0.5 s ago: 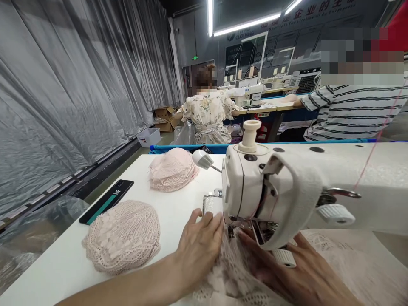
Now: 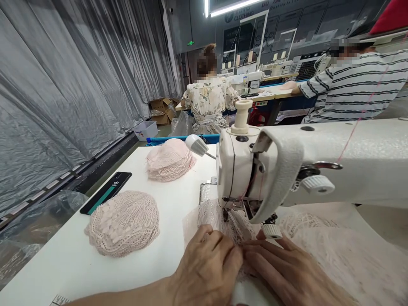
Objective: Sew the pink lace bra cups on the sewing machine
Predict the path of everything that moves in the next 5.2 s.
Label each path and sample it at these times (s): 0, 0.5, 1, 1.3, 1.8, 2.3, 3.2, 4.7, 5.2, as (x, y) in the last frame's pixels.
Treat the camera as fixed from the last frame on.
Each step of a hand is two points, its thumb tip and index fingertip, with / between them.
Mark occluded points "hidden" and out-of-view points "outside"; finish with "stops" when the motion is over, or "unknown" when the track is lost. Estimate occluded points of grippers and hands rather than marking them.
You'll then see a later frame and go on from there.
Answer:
pink lace bra cup: (223, 229) (222, 229) (221, 230) (221, 230) (220, 229) (214, 206) (214, 211) (198, 199) (173, 285)
left hand: (247, 279)/(239, 262) (222, 247)/(225, 257) (227, 253)/(222, 270) (231, 257)/(229, 270) (232, 258)/(230, 268) (230, 238)/(227, 235) (228, 237)/(229, 242) (223, 252)/(206, 221) outside
right hand: (256, 275)/(244, 271) (263, 256)/(247, 265) (260, 264)/(236, 272) (262, 264)/(240, 274) (251, 273)/(243, 275) (240, 252)/(232, 222) (255, 243)/(241, 242) unknown

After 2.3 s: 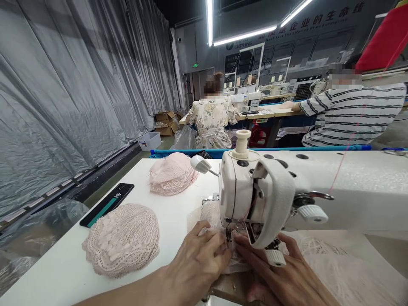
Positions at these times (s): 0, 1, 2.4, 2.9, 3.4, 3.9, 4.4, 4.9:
pink lace bra cup: (217, 225) (216, 230) (200, 216) outside hidden hidden hidden hidden
left hand: (233, 262)/(229, 258) (231, 261)/(231, 266) (226, 278)/(207, 240) outside unknown
right hand: (244, 279)/(234, 244) (259, 270)/(244, 267) unknown

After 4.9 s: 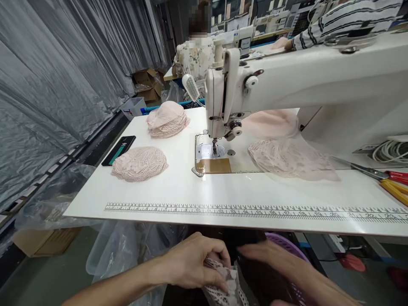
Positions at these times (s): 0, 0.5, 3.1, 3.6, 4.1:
pink lace bra cup: (224, 286) (215, 265) (186, 161) (187, 158) (189, 167)
left hand: (233, 294)/(230, 274) (220, 264)/(209, 259) (211, 162)/(213, 158) (213, 158)/(214, 159) (214, 167)/(216, 170)
right hand: (268, 303)/(251, 247) (228, 265)/(237, 273) unknown

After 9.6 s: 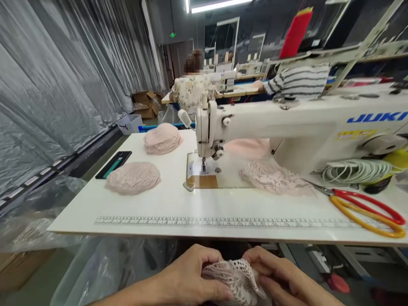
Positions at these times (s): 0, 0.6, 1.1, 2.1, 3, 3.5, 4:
pink lace bra cup: (235, 281) (206, 292) (211, 277) (212, 271) (215, 276) (216, 275) (173, 230)
left hand: (236, 300)/(224, 283) (218, 301)/(216, 282) (211, 290)/(214, 275) (208, 268)/(211, 269) (214, 269)/(214, 268) (215, 270)/(217, 267) (190, 202)/(189, 206)

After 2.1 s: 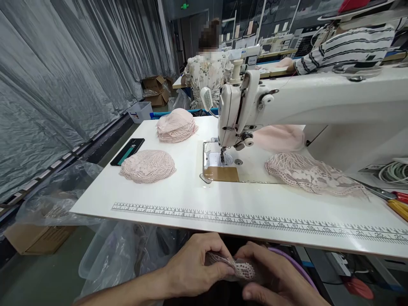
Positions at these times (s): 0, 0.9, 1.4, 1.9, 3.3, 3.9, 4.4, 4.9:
pink lace bra cup: (309, 176) (309, 176) (309, 176) (309, 176) (309, 176) (309, 181) (275, 174) (274, 176)
pink lace bra cup: (235, 270) (239, 276) (239, 275) (193, 226) (199, 161) (199, 154) stops
left hand: (231, 268)/(234, 269) (237, 270)/(236, 267) (238, 270)/(239, 265) (212, 196)/(210, 201) (213, 162)/(215, 163) (221, 160)/(229, 161) (221, 164)/(224, 165) (221, 160)/(223, 164)
right hand: (240, 280)/(240, 265) (261, 297)/(256, 283) (243, 269)/(257, 287) (217, 208)/(237, 229) unknown

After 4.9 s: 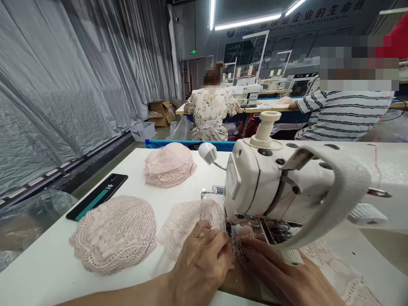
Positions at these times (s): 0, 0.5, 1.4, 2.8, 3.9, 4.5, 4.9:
left hand: (228, 246)/(231, 254) (233, 246)/(235, 248) (232, 258)/(232, 247) (235, 248)/(230, 257) (237, 255)/(236, 249) stops
right hand: (261, 258)/(241, 251) (252, 253)/(243, 254) (248, 255)/(244, 249) (248, 260)/(239, 241) (250, 261)/(238, 248) (250, 259)/(239, 241) (249, 269)/(241, 248)

